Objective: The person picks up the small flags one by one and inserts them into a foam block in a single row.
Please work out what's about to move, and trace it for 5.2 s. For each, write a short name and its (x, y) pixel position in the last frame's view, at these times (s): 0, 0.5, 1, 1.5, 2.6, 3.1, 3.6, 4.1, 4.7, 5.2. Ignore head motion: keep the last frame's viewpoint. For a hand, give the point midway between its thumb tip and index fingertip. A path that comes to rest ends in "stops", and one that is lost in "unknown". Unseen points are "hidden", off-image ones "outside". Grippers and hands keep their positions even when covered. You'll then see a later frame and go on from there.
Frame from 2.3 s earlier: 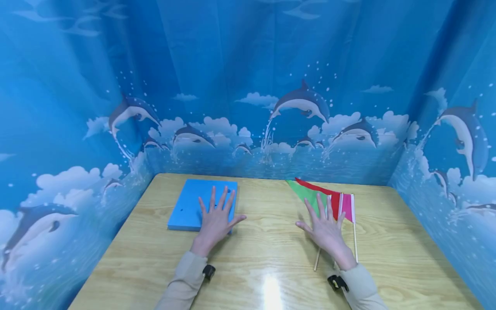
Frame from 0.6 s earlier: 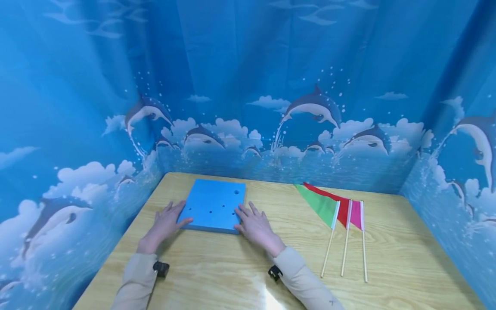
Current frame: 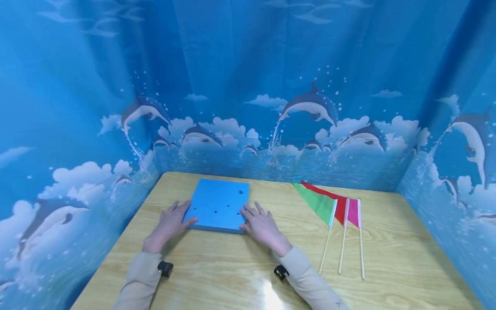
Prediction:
blue foam block: (218, 205) (228, 205) (241, 206) (257, 207) (270, 210) (273, 216) (275, 222) stops
left hand: (192, 210) (204, 210) (217, 210) (231, 213) unknown

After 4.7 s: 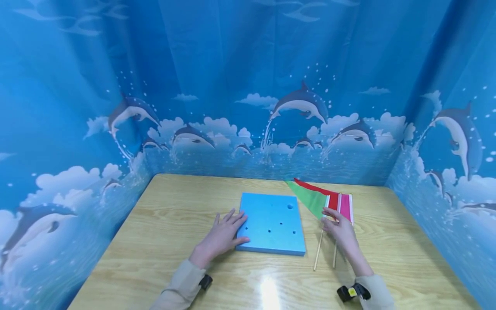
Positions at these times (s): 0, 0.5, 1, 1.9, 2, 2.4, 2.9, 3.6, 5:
green flag: (316, 203) (316, 203) (313, 202) (318, 194) (319, 192) (320, 187) (317, 181) (279, 164) (251, 163)
right hand: (322, 213) (326, 222) (321, 230) (325, 222) (325, 219) (325, 213) (319, 206) (278, 187) (250, 188)

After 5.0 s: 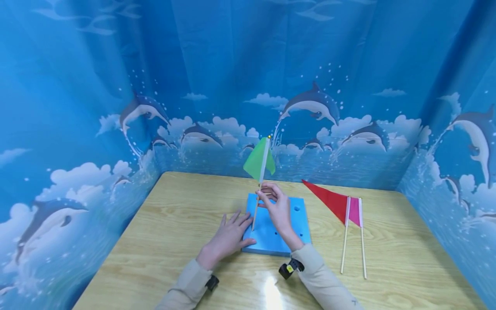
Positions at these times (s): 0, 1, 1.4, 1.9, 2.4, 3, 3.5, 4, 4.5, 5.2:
green flag: (260, 164) (248, 171) stops
red flag: (337, 203) (337, 203) (337, 203) (337, 203) (337, 203) (337, 203) (337, 203) (338, 204) (328, 203) (324, 200)
right hand: (259, 188) (251, 197) (252, 198) (253, 201) (277, 196) (333, 202) (348, 219) (347, 231) stops

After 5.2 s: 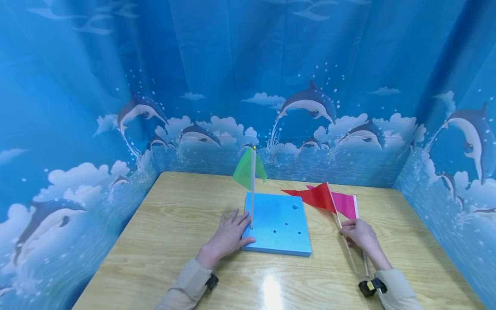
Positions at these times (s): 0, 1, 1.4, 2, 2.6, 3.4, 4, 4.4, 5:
red flag: (321, 198) (317, 170) (305, 162) (281, 165) (273, 173) stops
right hand: (343, 230) (322, 201) (305, 193) (281, 196) (276, 203) (276, 204) (289, 200) (323, 197) (365, 210)

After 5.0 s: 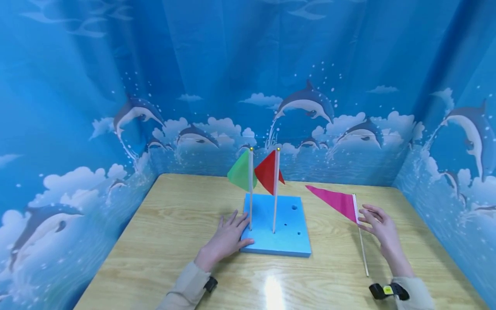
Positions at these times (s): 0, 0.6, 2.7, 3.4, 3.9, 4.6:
pink flag: (344, 203) (344, 204) (341, 166) (304, 166) (299, 173) (297, 176)
right hand: (364, 209) (363, 229) (337, 201) (305, 200) (301, 205) (300, 209)

